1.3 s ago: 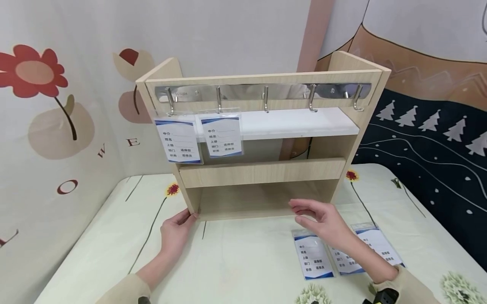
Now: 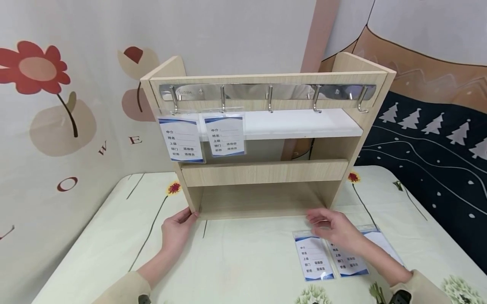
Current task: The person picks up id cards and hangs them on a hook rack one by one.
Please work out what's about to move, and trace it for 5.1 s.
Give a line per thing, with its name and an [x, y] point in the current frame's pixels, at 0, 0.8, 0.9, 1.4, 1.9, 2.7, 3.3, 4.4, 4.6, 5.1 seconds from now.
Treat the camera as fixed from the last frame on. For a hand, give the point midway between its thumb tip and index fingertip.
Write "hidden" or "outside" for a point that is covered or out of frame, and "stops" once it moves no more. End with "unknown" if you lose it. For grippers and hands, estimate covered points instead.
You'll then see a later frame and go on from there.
right hand: [302, 223] [303, 235] stops

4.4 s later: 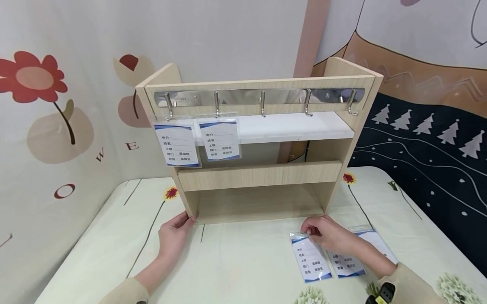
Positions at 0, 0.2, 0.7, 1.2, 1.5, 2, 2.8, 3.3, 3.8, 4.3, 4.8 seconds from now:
blue and white ID card in clear sleeve: [310, 258] [310, 257] [310, 257] [309, 256] [308, 256] [308, 258] [308, 257] [304, 259] [304, 259] [297, 256] [288, 244]
right hand: [299, 237] [299, 237] [299, 236] [299, 234] [298, 234] [299, 235] [297, 235] [295, 235] [292, 235] [288, 230] [287, 224]

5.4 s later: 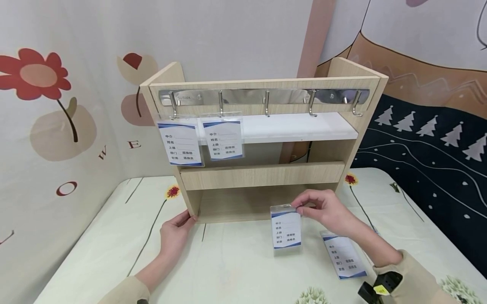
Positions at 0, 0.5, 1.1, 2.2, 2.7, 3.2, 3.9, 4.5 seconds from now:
blue and white ID card in clear sleeve: [286, 227] [283, 209] [284, 184] [268, 149] [267, 146] [267, 148] [265, 148] [265, 141]
right hand: [289, 209] [285, 190] [291, 163] [275, 123] [275, 114] [275, 113] [272, 115] [270, 113]

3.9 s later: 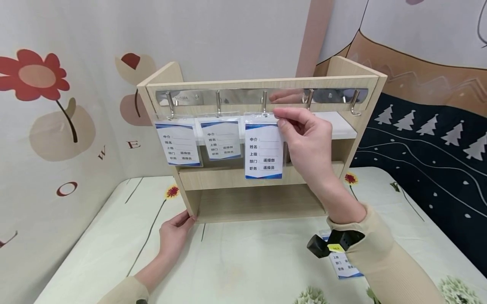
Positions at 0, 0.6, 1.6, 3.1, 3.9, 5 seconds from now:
blue and white ID card in clear sleeve: [263, 148] [264, 141] [262, 137] stops
right hand: [270, 115] [268, 113] [272, 111] [334, 197] [344, 223] [339, 226]

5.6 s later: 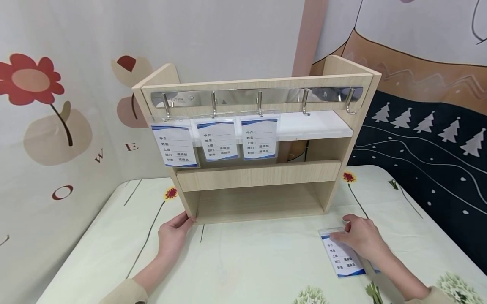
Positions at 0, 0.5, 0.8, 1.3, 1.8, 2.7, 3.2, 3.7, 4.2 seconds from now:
blue and white ID card in clear sleeve: [342, 253] [343, 252] [343, 253] [341, 254] [339, 256] [329, 258] [325, 253] [319, 237] [315, 218]
right hand: [334, 228] [332, 230] [329, 232] [330, 233] [328, 233] [315, 230] [313, 224] [314, 211] [315, 193]

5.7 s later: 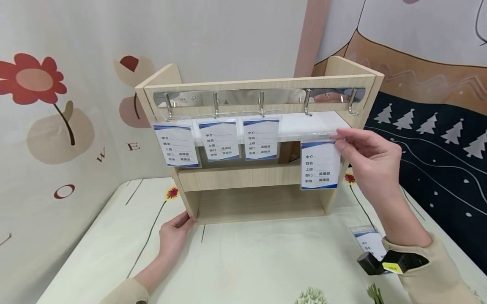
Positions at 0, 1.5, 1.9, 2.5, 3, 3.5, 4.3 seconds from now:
blue and white ID card in clear sleeve: [320, 163] [308, 146] stops
right hand: [332, 136] [322, 112] [319, 114] [318, 113] [318, 114] [319, 113] [316, 115]

